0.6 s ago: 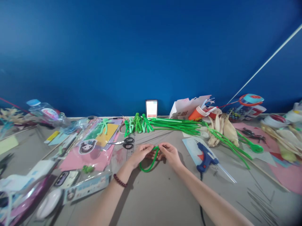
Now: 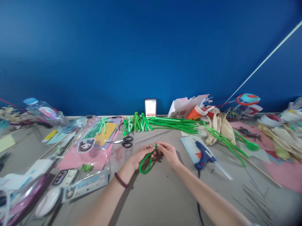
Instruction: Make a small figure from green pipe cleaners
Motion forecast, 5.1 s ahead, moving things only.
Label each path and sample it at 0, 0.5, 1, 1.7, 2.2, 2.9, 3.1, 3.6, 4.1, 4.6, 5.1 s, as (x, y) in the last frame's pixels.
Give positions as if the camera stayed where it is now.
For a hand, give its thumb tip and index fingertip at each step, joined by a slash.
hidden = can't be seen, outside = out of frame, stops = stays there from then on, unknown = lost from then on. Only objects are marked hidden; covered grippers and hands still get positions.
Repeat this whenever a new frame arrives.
green pipe cleaner: (147, 161) (147, 160) (146, 159) (147, 161) (146, 161) (146, 161) (147, 162) (148, 162) (150, 156) (157, 147) (161, 143)
right hand: (158, 145)/(156, 145) (157, 147)/(154, 142) (156, 148)/(154, 143) (156, 149)/(154, 143) (155, 150)/(153, 142) (156, 147)/(154, 144) (158, 145)/(155, 144) (158, 145)/(159, 149) (162, 141)/(163, 144) (170, 138)/(170, 141) (174, 136)/(173, 140)

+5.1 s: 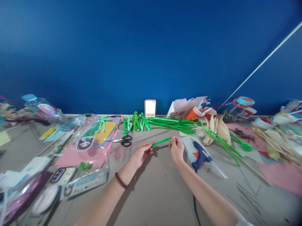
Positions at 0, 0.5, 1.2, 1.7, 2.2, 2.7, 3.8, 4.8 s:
green pipe cleaner: (159, 143) (159, 143) (155, 147) (153, 145) (154, 142) (156, 141) (150, 156) (150, 155)
left hand: (153, 146)/(153, 144) (159, 150)/(156, 141) (158, 151)/(156, 142) (155, 147)/(154, 143) (152, 143)/(151, 141) (150, 141)/(150, 141) (157, 150)/(160, 150) (156, 148)/(159, 149)
right hand: (172, 136)/(172, 139) (173, 135)/(172, 139) (168, 137)/(166, 142) (167, 137)/(166, 142) (169, 136)/(168, 141) (170, 136)/(170, 141) (166, 139)/(163, 139) (176, 131)/(173, 132)

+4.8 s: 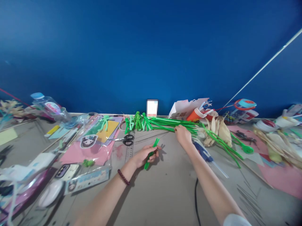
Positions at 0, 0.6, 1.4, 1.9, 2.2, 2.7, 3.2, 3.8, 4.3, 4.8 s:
green pipe cleaner: (151, 154) (147, 148) (142, 147) (142, 147) (141, 146) (141, 148) (143, 147) (145, 148) stops
green pipe cleaner: hidden (182, 122) (168, 155) (170, 148) (170, 147) (168, 133) (152, 156) (152, 156) (152, 158) (151, 159)
green pipe cleaner: hidden (171, 144) (171, 138) (173, 128) hidden hidden hidden hidden hidden hidden
left hand: (158, 148)/(160, 149) (153, 142)/(153, 139) (143, 137)/(145, 140) (142, 136)/(144, 140) (141, 136)/(143, 138) (143, 136)/(144, 140) (148, 138)/(151, 141) (153, 141)/(153, 143) (155, 144)/(153, 146) (155, 144)/(154, 147)
right hand: (177, 132)/(174, 132) (171, 125)/(176, 125) (174, 139)/(173, 140) (176, 129)/(175, 126) (163, 154)/(161, 139) (181, 127)/(179, 128) (156, 139)/(157, 128) (158, 139)/(157, 133) (158, 139)/(157, 137) (156, 141)/(155, 140)

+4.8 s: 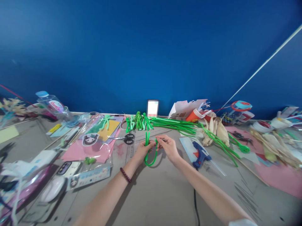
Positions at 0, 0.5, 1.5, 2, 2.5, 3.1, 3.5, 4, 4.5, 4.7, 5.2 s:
green pipe cleaner: (147, 148) (147, 147) (145, 147) (147, 147) (149, 141) (146, 141) (145, 141) (144, 140) (141, 143) (140, 143) (144, 145)
green pipe cleaner: (152, 157) (154, 159) (152, 159) (153, 158) (160, 137) (160, 137) (161, 136) (162, 135) (160, 133) (159, 136) (163, 153)
left hand: (156, 142)/(154, 146) (157, 144)/(154, 146) (156, 143)/(152, 147) (159, 146)/(156, 146) (158, 146)/(155, 139) (155, 143)/(153, 140) (154, 141)/(152, 141) (153, 141)/(151, 141) (150, 138)/(149, 136) (148, 136)/(147, 134) (153, 140)/(151, 140)
right hand: (157, 139)/(156, 138) (156, 141)/(155, 141) (156, 141)/(154, 140) (156, 141)/(156, 143) (169, 129)/(168, 130) (171, 129)/(170, 130) (172, 129)/(172, 131) (172, 128)/(172, 130) (171, 128)/(171, 129) (167, 134)/(166, 134) (158, 148)/(157, 149)

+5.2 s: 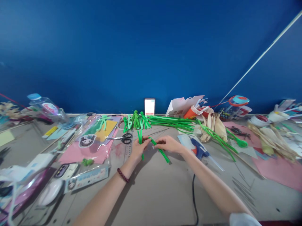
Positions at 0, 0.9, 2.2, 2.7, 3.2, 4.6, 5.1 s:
green pipe cleaner: (141, 144) (141, 146) (148, 150) (147, 151) (149, 152) (153, 137) (155, 140)
green pipe cleaner: (161, 151) (158, 149) (165, 131) (162, 136) (162, 141) (156, 135) (158, 136)
left hand: (150, 139)/(149, 138) (146, 136)/(149, 138) (154, 144)/(152, 143) (153, 142)/(156, 137) (154, 144)/(155, 149) (150, 141)/(150, 142) (154, 144)/(154, 145)
right hand: (155, 147)/(154, 148) (154, 145)/(153, 148) (163, 130)/(161, 132) (157, 135)/(153, 139) (156, 147)/(150, 139) (161, 131)/(161, 127) (160, 132)/(160, 133)

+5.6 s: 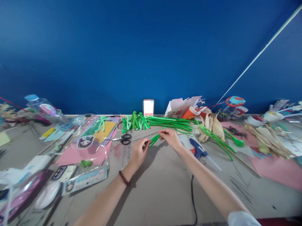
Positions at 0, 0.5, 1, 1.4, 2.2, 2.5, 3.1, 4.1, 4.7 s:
green pipe cleaner: (155, 139) (159, 135) (166, 130) (166, 129) (162, 135) (159, 144) (154, 143) stops
green pipe cleaner: (156, 139) (160, 135) (167, 129) (167, 128) (164, 134) (160, 146) (156, 143) stops
left hand: (151, 142)/(152, 144) (147, 141)/(149, 142) (145, 139)/(145, 141) (146, 140)/(146, 141) (152, 146)/(154, 141) (152, 147)/(155, 144) (151, 145)/(152, 147) (152, 144)/(153, 143) (153, 142)/(154, 144)
right hand: (159, 133)/(159, 133) (169, 125)/(170, 127) (185, 118)/(186, 119) (186, 117)/(187, 118) (174, 123)/(173, 124) (160, 142)/(157, 135) (156, 144)/(152, 141) (158, 142)/(154, 141) (157, 142)/(155, 142)

